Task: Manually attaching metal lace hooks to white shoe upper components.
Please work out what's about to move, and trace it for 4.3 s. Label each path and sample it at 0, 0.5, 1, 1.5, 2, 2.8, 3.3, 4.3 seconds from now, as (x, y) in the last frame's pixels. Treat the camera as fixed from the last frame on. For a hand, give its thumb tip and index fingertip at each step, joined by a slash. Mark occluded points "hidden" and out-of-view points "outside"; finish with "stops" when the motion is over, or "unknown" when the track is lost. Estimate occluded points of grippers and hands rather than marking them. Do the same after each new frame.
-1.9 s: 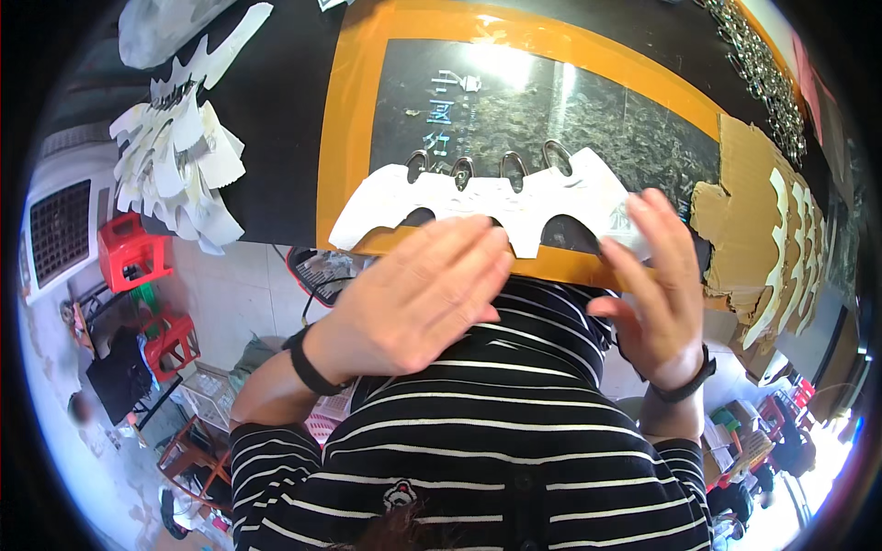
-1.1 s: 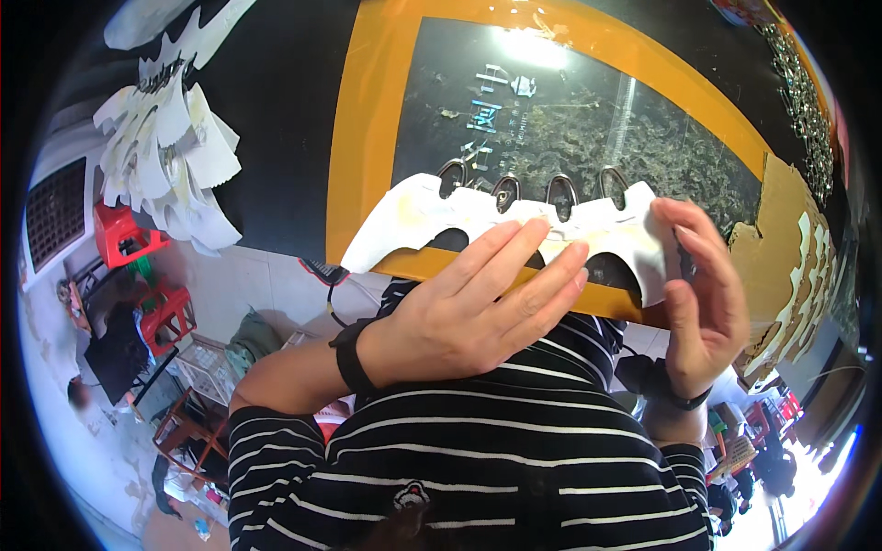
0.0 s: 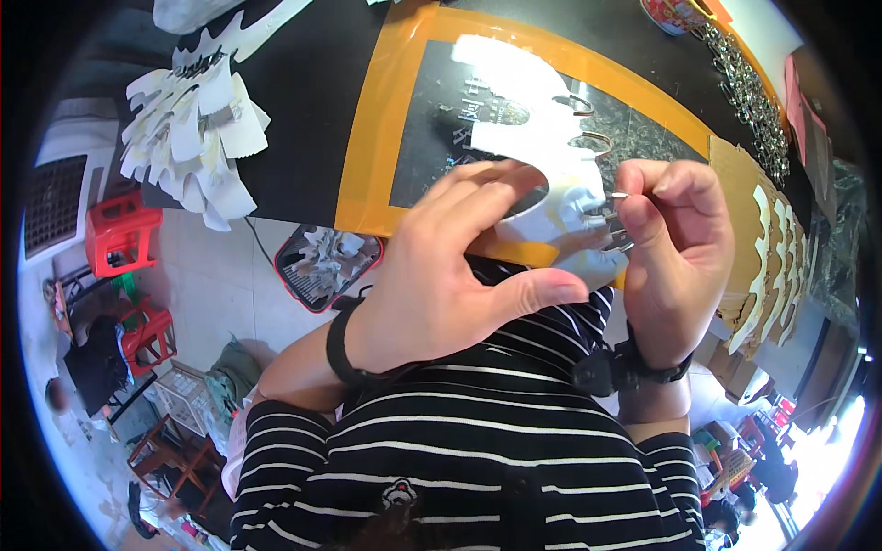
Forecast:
white shoe upper piece with four metal lace hooks: (565, 172) (583, 189) (607, 199) (610, 203) (606, 181) (609, 225) (605, 208) (620, 209)
left hand: (572, 287)/(534, 194) (593, 255)/(595, 222) (595, 256)/(611, 235) (632, 291)/(585, 272) (621, 218)/(610, 253) (624, 290)/(640, 255) (629, 283)/(645, 244) (633, 306)/(646, 251)
right hand: (618, 205)/(642, 178) (615, 243)/(645, 218) (631, 251)/(663, 239) (631, 248)/(656, 239) (634, 255)/(692, 217) (641, 279)/(660, 253) (651, 296)/(668, 222) (660, 281)/(677, 269)

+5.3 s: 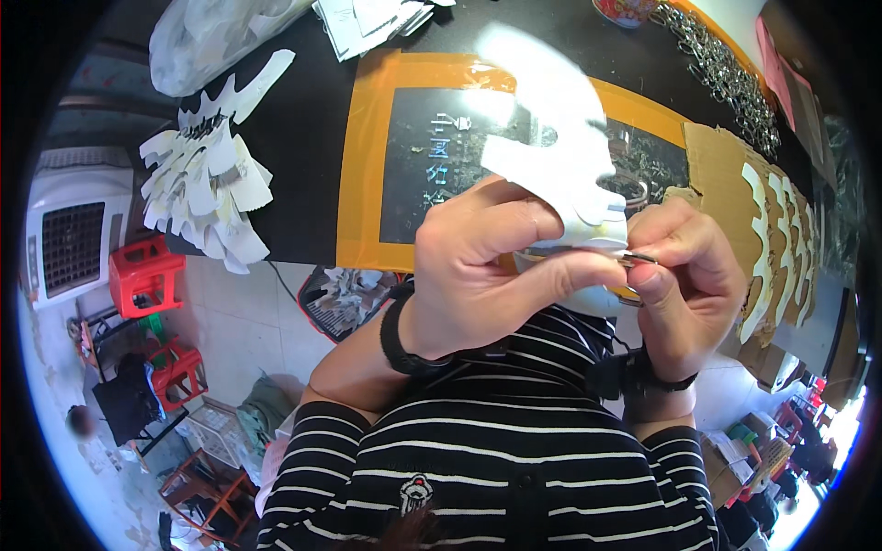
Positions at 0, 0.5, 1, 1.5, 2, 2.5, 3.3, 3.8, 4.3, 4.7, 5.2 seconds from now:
white shoe upper piece with four metal lace hooks: (576, 200) (529, 213) (552, 187) (570, 224) (567, 194) (568, 212) (563, 214) (566, 212) (563, 217) (560, 217) (542, 225)
left hand: (604, 271)/(603, 225) (558, 256)/(576, 238) (578, 247)/(582, 178) (560, 240)/(561, 183) (595, 240)/(588, 205) (593, 263)/(603, 226) (595, 264)/(598, 225) (600, 269)/(603, 225) (602, 269)/(595, 222) (601, 263)/(594, 221) (586, 293)/(584, 219)
right hand: (614, 276)/(644, 260) (584, 264)/(609, 249) (605, 220)/(623, 193) (617, 222)/(636, 188) (607, 223)/(624, 206) (607, 246)/(632, 225) (614, 248)/(614, 222) (618, 252)/(607, 221) (622, 253)/(617, 225) (614, 247)/(618, 228) (607, 265)/(624, 232)

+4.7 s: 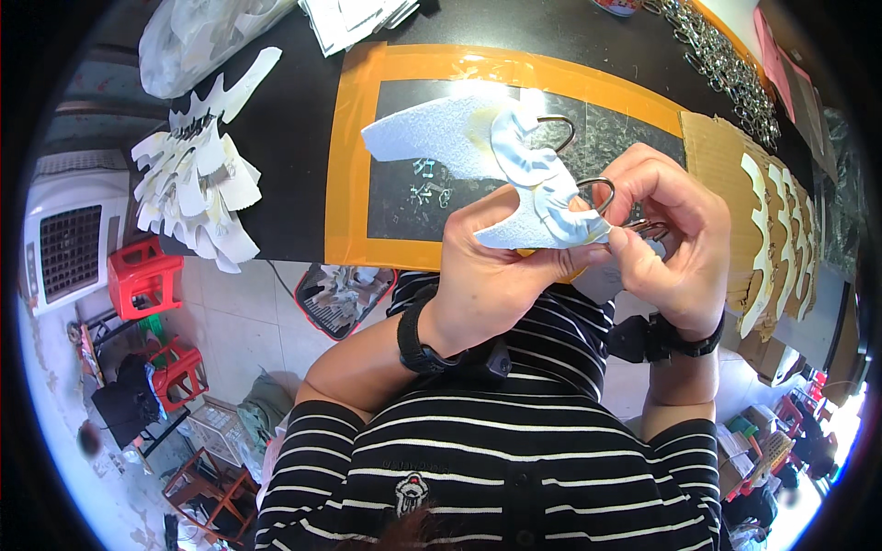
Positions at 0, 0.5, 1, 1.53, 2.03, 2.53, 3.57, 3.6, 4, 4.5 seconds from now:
white shoe upper piece with four metal lace hooks: (551, 209) (531, 218) (492, 203) (539, 201) (549, 208) (558, 202) (542, 219) (539, 226) (540, 226) (554, 216)
left hand: (595, 256)/(587, 213) (579, 287)/(576, 211) (560, 222)/(560, 202) (533, 228)/(553, 190) (558, 232)/(557, 230) (555, 261)/(568, 208) (572, 295)/(572, 253) (570, 307)/(570, 261) (553, 298)/(565, 244) (540, 237)/(534, 215)
right hand: (608, 240)/(612, 220) (600, 258)/(618, 225) (583, 236)/(624, 134) (601, 222)/(624, 149) (593, 212)/(576, 222) (603, 224)/(592, 222) (545, 234)/(540, 242) (543, 240)/(539, 252) (624, 212)/(591, 240) (591, 198)/(572, 250)

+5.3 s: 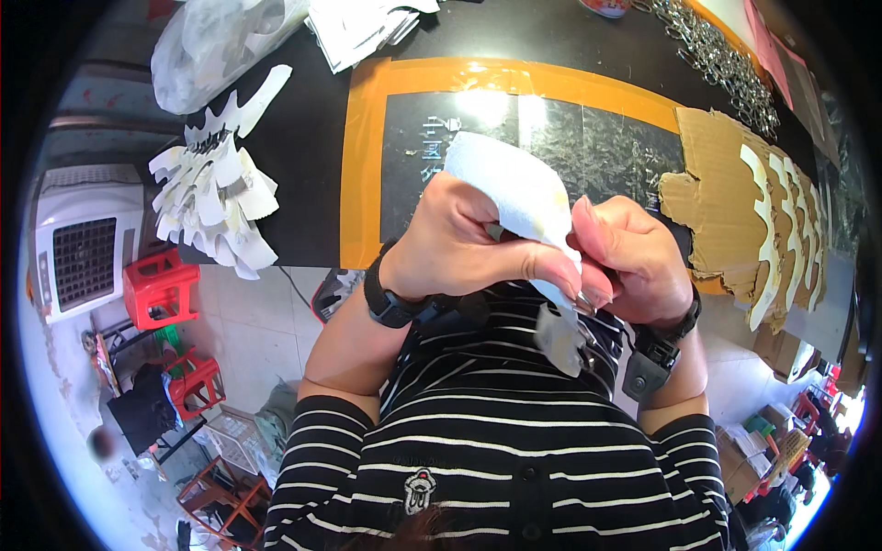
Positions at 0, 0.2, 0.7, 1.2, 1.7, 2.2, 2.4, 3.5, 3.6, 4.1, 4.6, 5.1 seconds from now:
white shoe upper piece with four metal lace hooks: (544, 227) (525, 226) (525, 239) (535, 220) (544, 225) (551, 219) (555, 238) (525, 242) (528, 240) (551, 239) (538, 221) (525, 209)
left hand: (571, 281)/(565, 240) (549, 277)/(535, 240) (555, 182)/(559, 209) (563, 241)/(558, 212) (568, 259)/(582, 221) (443, 167)/(529, 205) (558, 209)/(556, 229) (494, 209)/(542, 213) (547, 247)/(554, 233) (398, 222)/(559, 218) (557, 232)/(582, 217) (510, 279)/(545, 228)
right hand: (586, 199)/(585, 292) (553, 240)/(561, 286) (540, 267)/(561, 257) (588, 214)/(583, 279) (590, 207)/(575, 233) (576, 195)/(568, 230) (578, 189)/(567, 225) (568, 203)/(553, 246) (575, 206)/(554, 246) (594, 171)/(569, 215) (602, 194)/(574, 222) (579, 193)/(560, 237)

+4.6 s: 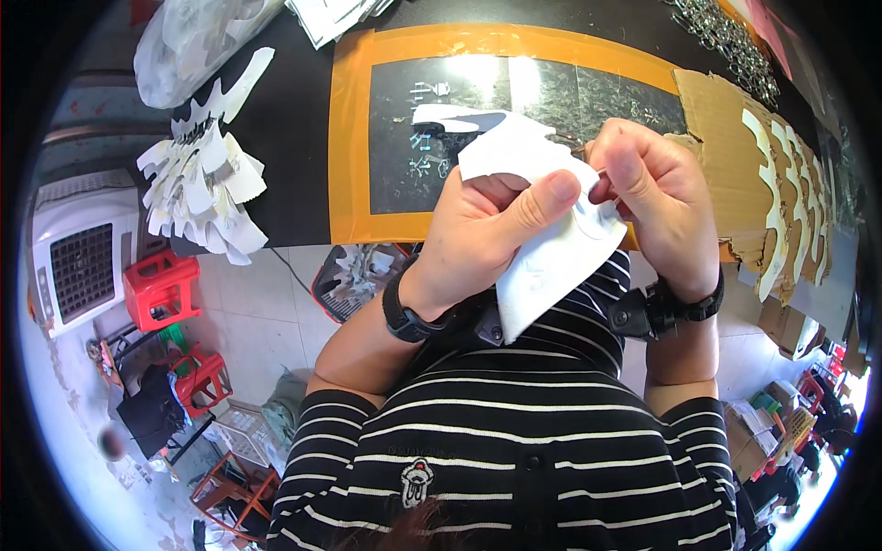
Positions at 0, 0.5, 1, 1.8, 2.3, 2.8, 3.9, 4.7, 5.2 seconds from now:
white shoe upper piece with four metal lace hooks: (537, 179) (523, 165) (511, 170) (515, 196) (536, 125) (484, 184) (257, 147) (438, 147) (445, 147)
left hand: (559, 189)/(585, 174) (510, 240)/(546, 187) (575, 241)/(574, 214) (384, 115)/(516, 316) (491, 229)/(498, 166) (554, 177)/(559, 163) (284, 173)/(208, 96) (331, 178)/(322, 142) (318, 165)/(308, 137)
right hand: (606, 146)/(577, 181) (581, 147)/(562, 196) (557, 176)/(570, 190) (566, 178)/(573, 161) (653, 152)/(628, 178) (583, 189)/(596, 194) (660, 104)/(612, 99) (599, 187)/(595, 151) (576, 158)/(569, 119)

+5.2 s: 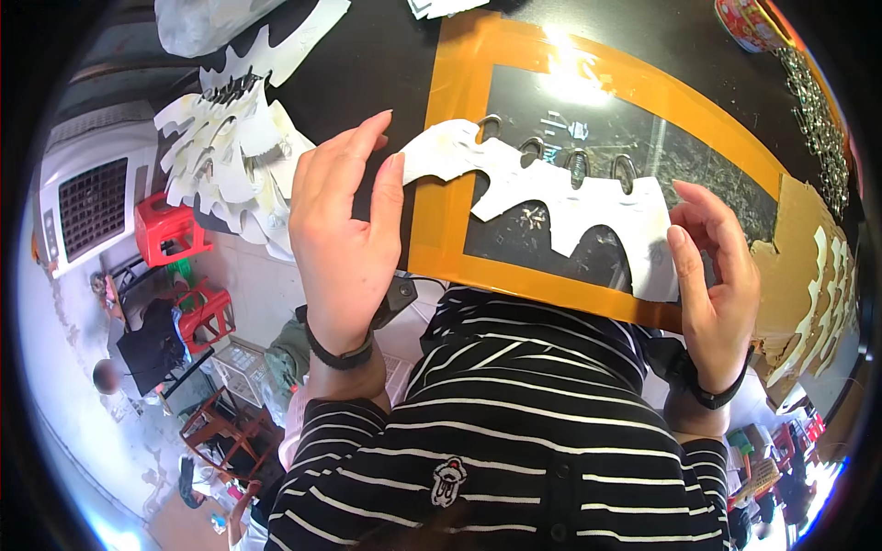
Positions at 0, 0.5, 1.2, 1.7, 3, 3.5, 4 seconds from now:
white shoe upper piece with four metal lace hooks: (554, 186) (554, 186) (554, 186) (554, 186) (547, 181) (372, 136) hidden
left hand: (392, 160)/(383, 122) (421, 159)/(425, 119) (481, 237)/(488, 175) (490, 236)/(493, 177) (416, 161)/(406, 119) (278, 159)/(280, 90) (102, 260)/(81, 225)
right hand: (672, 232)/(679, 190) (676, 234)/(676, 186) (601, 288)/(612, 262) (608, 281)/(610, 244) (650, 237)/(668, 200) (657, 241)/(661, 203) (674, 300)/(679, 282)

